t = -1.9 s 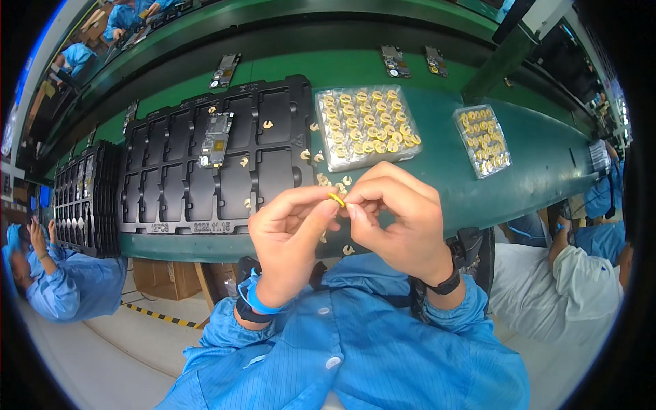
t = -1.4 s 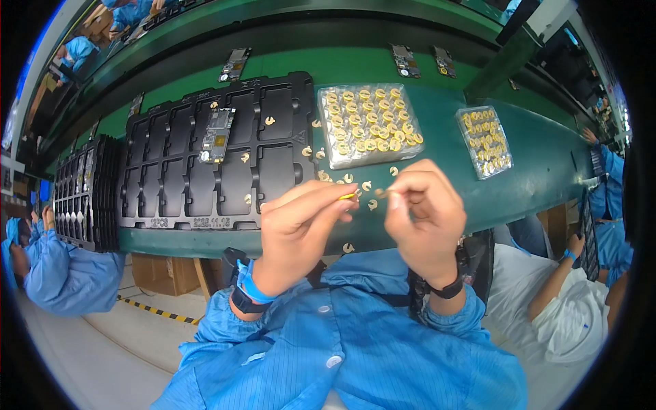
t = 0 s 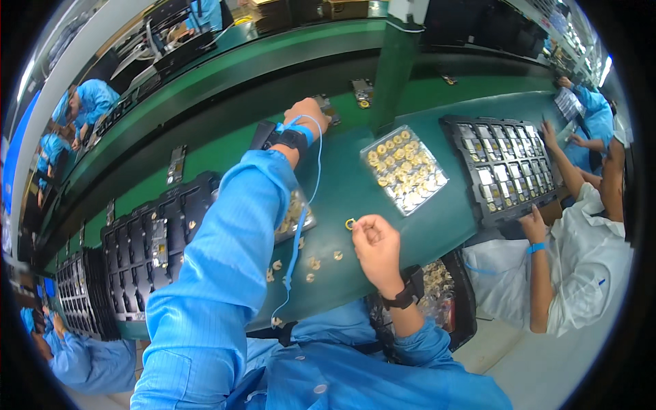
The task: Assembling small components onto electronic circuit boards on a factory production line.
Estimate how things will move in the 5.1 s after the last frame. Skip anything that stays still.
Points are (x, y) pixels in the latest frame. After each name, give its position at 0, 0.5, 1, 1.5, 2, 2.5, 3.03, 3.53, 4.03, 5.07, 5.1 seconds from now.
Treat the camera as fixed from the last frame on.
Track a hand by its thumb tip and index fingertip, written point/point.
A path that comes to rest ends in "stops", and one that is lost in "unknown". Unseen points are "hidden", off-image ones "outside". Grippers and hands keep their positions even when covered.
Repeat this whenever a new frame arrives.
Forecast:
black circuit board: (326, 109) (314, 99) (260, 198) (263, 242) (253, 248) (242, 258) (226, 263) (217, 276) (211, 281) (212, 144) (213, 140)
yellow-rimmed coin cell: (351, 223) (346, 222) (290, 295) (187, 328) (188, 322) (185, 326) (182, 328) (188, 331) (192, 323) hidden hidden
left hand: (329, 121)/(311, 112) (311, 105)/(309, 101) (207, 265)/(217, 241) (218, 310)/(222, 286) (219, 313)/(219, 287) (221, 320)/(216, 295) (217, 313)/(217, 290) (218, 313)/(217, 292) (219, 309)/(219, 288) (208, 190)/(211, 182) (207, 190)/(209, 182)
right hand: (355, 225)/(355, 228) (346, 224)/(347, 224) (328, 275)/(330, 273) (233, 314)/(235, 309) (232, 308)/(233, 305) (235, 313)/(235, 309) (236, 314)/(219, 308) (236, 318)/(223, 310) (241, 301)/(249, 285) (256, 129)/(271, 109) (244, 133)/(258, 108)

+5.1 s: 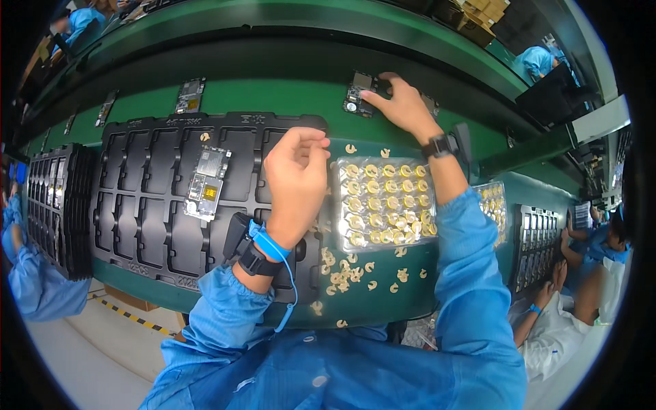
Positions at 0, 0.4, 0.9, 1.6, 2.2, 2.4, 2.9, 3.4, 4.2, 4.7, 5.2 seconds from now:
black circuit board: (360, 94) (361, 97) (374, 119) (377, 145) (388, 161) (386, 151) (399, 164) (391, 152) (409, 164) (415, 162) (423, 170)
yellow-rimmed coin cell: hidden hidden hidden (401, 220) (358, 152) (354, 156) (359, 157) (362, 161) (360, 162) (360, 162) (368, 168)
left hand: (317, 147)/(324, 138) (317, 148)/(322, 140) (337, 135)/(333, 117) (326, 134)/(336, 122) (358, 163)/(364, 153) (354, 163)/(355, 157) (357, 164)/(361, 160) (352, 165)/(355, 156) (360, 171)/(364, 156) (360, 174)/(364, 155) (367, 182)/(381, 156)
right hand: (363, 96)/(384, 76) (355, 101)/(373, 62) (375, 94)/(391, 68) (405, 226)/(405, 215) (374, 155)/(369, 144) (373, 165)/(367, 150) (371, 167)/(371, 155) (375, 172)/(379, 164) (371, 176)/(380, 173) (371, 179)/(380, 175) (392, 164)/(400, 158)

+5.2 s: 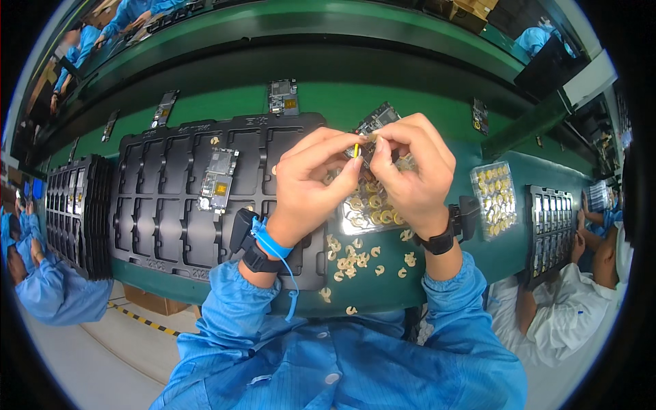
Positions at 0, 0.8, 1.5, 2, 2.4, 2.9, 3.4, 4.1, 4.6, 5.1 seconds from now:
black circuit board: (377, 127) (419, 224) (400, 285) (394, 290) (393, 271) (373, 273) (369, 272) (364, 277) (360, 266) (414, 186)
yellow-rimmed coin cell: (356, 150) (407, 303) (373, 328) (370, 322) (364, 323) (341, 322) (329, 325) (319, 328) (315, 324) (376, 220)
left hand: (357, 162)/(366, 137) (387, 262)/(409, 248) (368, 283)/(371, 269) (360, 278)/(367, 269) (343, 284)/(335, 236) (345, 297)/(340, 258) (334, 295)/(331, 259) (322, 299)/(318, 258) (319, 281)/(314, 251) (370, 202)/(370, 183)
right hand: (376, 143)/(381, 135) (413, 268)/(418, 254) (389, 286)/(387, 274) (380, 280)/(382, 270) (380, 286)/(381, 278) (364, 288)/(369, 282) (355, 290)/(362, 289) (349, 291)/(349, 288) (355, 297)/(337, 290) (401, 211)/(402, 199)

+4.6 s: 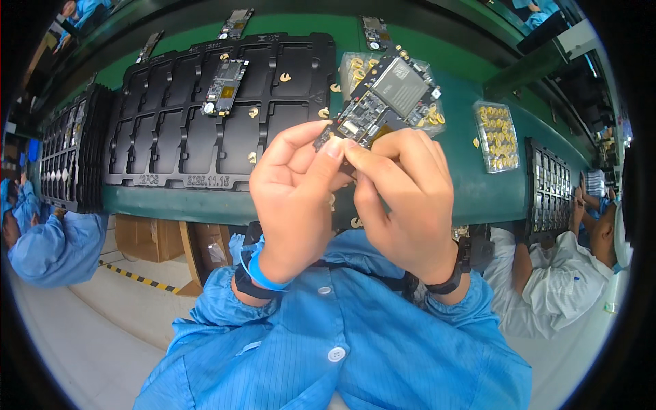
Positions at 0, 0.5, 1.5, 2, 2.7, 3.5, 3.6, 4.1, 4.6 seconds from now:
black circuit board: (381, 106) (425, 65) (478, 29) stops
black circuit board: (376, 33) (376, 33) (398, 46) (399, 35) (396, 71) (405, 69) (397, 69) (393, 64) (391, 64)
yellow-rimmed coin cell: (339, 143) (392, 79) hidden hidden (464, 18) stops
yellow-rimmed coin cell: hidden hidden hidden hidden (441, 106) (398, 83) (395, 79) (395, 76) (392, 72)
left hand: (333, 146)/(327, 120) (383, 83)/(381, 73) (334, 44)/(340, 36) (378, 56)/(376, 38) (385, 71)/(389, 72) (388, 78)/(390, 77) (389, 77)/(390, 75) stops
right hand: (370, 170)/(354, 149) (412, 97)/(411, 91) (401, 52)/(409, 34) (403, 49)/(407, 45) (445, 111)/(442, 106) (403, 91)/(402, 83) (403, 89)/(403, 83) (397, 85)/(395, 83) (397, 84)/(396, 81)

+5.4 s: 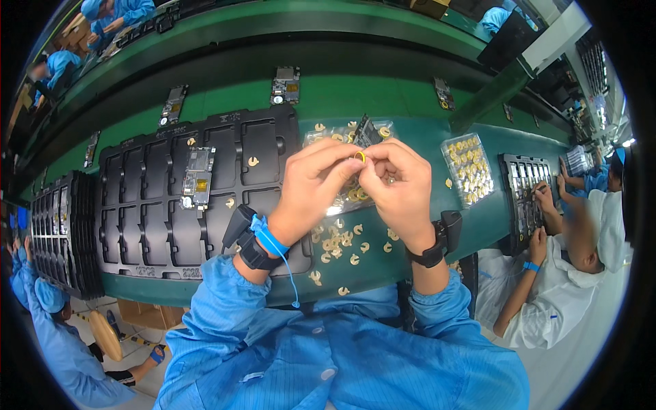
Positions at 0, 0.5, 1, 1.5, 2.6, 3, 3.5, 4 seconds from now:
black circuit board: (366, 135) (372, 139) (370, 154) (358, 138) (364, 96) (356, 93) (345, 86) (347, 86)
yellow-rimmed coin cell: (361, 157) (358, 154) (357, 157) (364, 161) (353, 138) (348, 135) (343, 136) (337, 135)
left hand: (353, 162)/(357, 153) (355, 163)/(361, 149) (355, 168)/(361, 150) (358, 173)/(359, 152) (342, 146)/(337, 115) (337, 143)/(336, 115) (330, 139)/(325, 118) (323, 133)/(322, 119)
right hand: (363, 165)/(362, 160) (364, 162)/(366, 155) (413, 170)/(415, 171) (367, 165)/(371, 164) (358, 139)/(357, 136) (349, 141)/(350, 139) (346, 138)/(349, 141) (341, 141)/(351, 142)

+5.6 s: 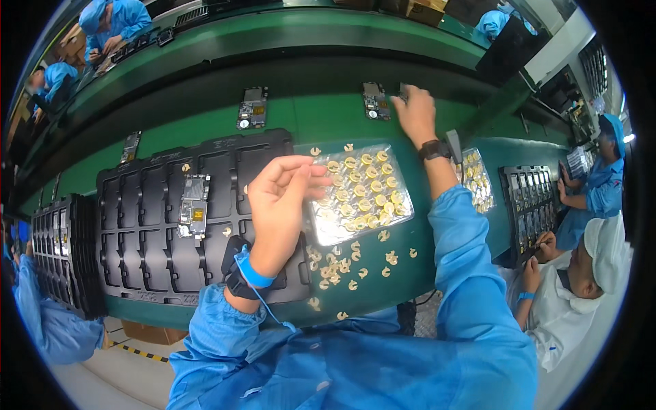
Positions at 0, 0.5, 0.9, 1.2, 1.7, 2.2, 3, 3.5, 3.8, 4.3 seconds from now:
black circuit board: (406, 93) (451, 114) stops
black circuit board: (376, 101) (376, 101) (393, 92) (381, 116) (306, 259) (326, 266) (377, 231) (372, 272) (363, 278) (364, 284)
yellow-rimmed coin cell: hidden hidden hidden hidden hidden (388, 218) (396, 208) (367, 276) (352, 287) (354, 294)
left hand: (310, 166)/(316, 159) (313, 169)/(319, 162) (317, 169)/(324, 162) (338, 180)/(340, 166) (282, 276)/(269, 245) (296, 286)/(303, 275) (353, 233)/(356, 222) (348, 285)/(357, 276) (340, 293)/(344, 287) (341, 298)/(343, 292)
right hand: (396, 102)/(409, 91) (373, 104)/(395, 94) (384, 97)/(401, 98) (383, 117)/(382, 117) (422, 210)/(424, 204) (399, 222)/(395, 208) (398, 216)/(398, 202) (376, 277)/(369, 263) (370, 290)/(370, 282) (367, 298)/(369, 290)

